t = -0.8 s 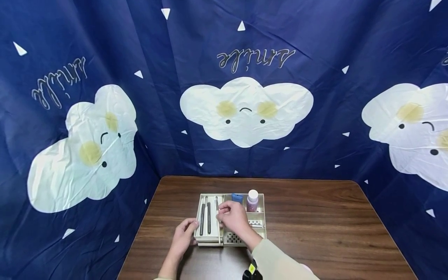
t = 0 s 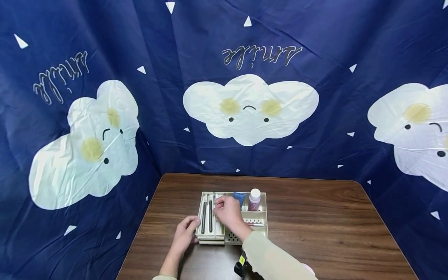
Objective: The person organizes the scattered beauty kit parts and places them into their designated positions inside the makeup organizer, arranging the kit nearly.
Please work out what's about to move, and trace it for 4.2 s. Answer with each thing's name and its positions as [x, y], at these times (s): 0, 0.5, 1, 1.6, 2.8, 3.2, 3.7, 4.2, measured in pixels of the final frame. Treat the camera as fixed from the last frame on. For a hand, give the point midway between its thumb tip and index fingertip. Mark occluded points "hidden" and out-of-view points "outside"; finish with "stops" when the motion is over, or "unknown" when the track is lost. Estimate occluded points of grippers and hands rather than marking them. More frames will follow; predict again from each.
right hand: [209, 208] [209, 207] [209, 208] [207, 210] [216, 206] [219, 208] [226, 209] [241, 213]

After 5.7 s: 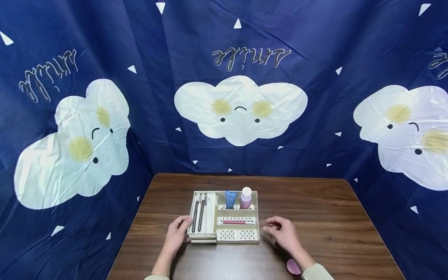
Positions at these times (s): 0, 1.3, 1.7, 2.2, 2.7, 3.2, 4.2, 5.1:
pink makeup sponge: [294, 267] [294, 267] [294, 267] [294, 266] [294, 266] [288, 260] [270, 243] [255, 236]
right hand: [260, 227] [274, 247] [281, 256] [285, 264] [286, 265] [280, 260] [262, 244] [248, 236]

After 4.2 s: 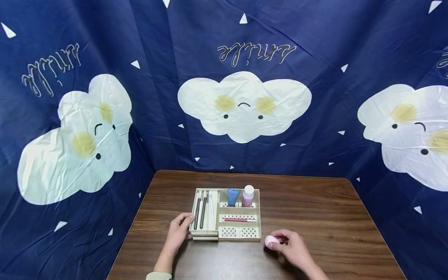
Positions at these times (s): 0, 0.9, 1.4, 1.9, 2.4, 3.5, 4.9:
pink makeup sponge: [272, 242] [257, 235] [250, 231] [244, 228] [236, 226] [230, 230] [230, 231]
right hand: [264, 242] [250, 234] [242, 231] [236, 228] [228, 226] [223, 232] [226, 228]

